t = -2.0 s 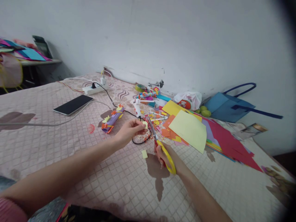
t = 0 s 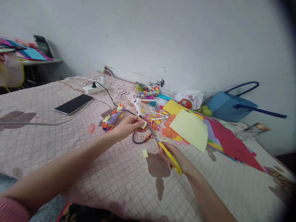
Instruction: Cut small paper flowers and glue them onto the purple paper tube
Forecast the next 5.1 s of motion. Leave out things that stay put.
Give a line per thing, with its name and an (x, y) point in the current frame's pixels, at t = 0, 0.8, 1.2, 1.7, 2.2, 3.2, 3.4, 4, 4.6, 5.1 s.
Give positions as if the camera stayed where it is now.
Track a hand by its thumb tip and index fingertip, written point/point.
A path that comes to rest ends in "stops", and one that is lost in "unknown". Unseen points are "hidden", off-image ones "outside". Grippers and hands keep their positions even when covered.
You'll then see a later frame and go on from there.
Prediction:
yellow-handled scissors: (160, 144) (162, 140) (163, 138) (161, 141) (159, 143) stops
small pale yellow paper flower cutout: (144, 125) (145, 129) (148, 135) (146, 125) (145, 122) stops
left hand: (147, 123)/(144, 125) (147, 130)/(145, 130) (150, 133)/(150, 132) (146, 125)/(144, 126) (146, 122)/(142, 123) (146, 122)/(142, 123) (146, 122)/(142, 123) (146, 122)/(142, 123) (145, 122)/(142, 123) (144, 121)/(142, 122)
right hand: (157, 152)/(162, 155) (156, 146)/(161, 149) (156, 143)/(162, 148) (156, 145)/(160, 150) (154, 147)/(158, 153) (154, 150)/(159, 154) stops

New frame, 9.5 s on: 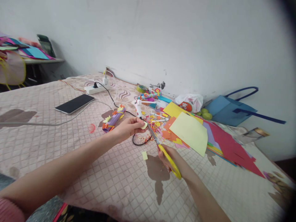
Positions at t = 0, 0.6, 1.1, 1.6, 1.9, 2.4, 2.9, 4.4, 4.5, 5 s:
yellow-handled scissors: (160, 146) (161, 143) (164, 140) (166, 139) (159, 145) stops
small pale yellow paper flower cutout: (144, 125) (146, 129) (153, 145) (151, 138) (146, 123) (145, 123) (146, 124) (145, 123) stops
left hand: (146, 124)/(144, 126) (148, 128)/(144, 129) (155, 148)/(154, 145) (153, 138)/(148, 140) (147, 124)/(142, 126) (147, 124)/(142, 126) (147, 125)/(142, 126) (145, 122)/(144, 123) stops
right hand: (156, 154)/(161, 158) (160, 147)/(160, 155) (154, 149)/(158, 149) (157, 145)/(160, 149) (153, 149)/(157, 154) (153, 151)/(158, 155) (153, 152)/(158, 155) stops

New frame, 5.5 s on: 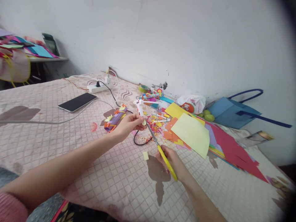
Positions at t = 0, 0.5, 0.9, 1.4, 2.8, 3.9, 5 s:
left hand: (145, 120)/(143, 122) (146, 120)/(143, 122) (145, 121)/(143, 123) (146, 121)/(143, 123) (145, 122)/(143, 124) (145, 122)/(143, 124) (146, 126)/(142, 126)

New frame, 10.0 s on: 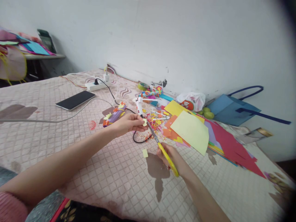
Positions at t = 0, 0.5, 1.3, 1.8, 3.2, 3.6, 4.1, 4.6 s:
yellow-handled scissors: (160, 145) (160, 145) (160, 145) (160, 145) (163, 140) (166, 137) (167, 137) (169, 136)
small pale yellow paper flower cutout: (145, 122) (144, 122) (144, 122) (144, 122) (148, 131) (154, 146) (156, 144) (154, 141)
left hand: (146, 123)/(143, 124) (146, 122)/(143, 123) (145, 122)/(142, 122) (145, 122)/(142, 122) (150, 131)/(146, 131) (157, 145)/(152, 145) (158, 153)/(154, 146) (155, 141)/(153, 139)
right hand: (156, 152)/(159, 155) (156, 152)/(159, 155) (156, 152)/(159, 155) (156, 153)/(160, 155) (156, 145)/(160, 149) (155, 144)/(159, 145) (155, 142)/(161, 143) (157, 143)/(161, 143)

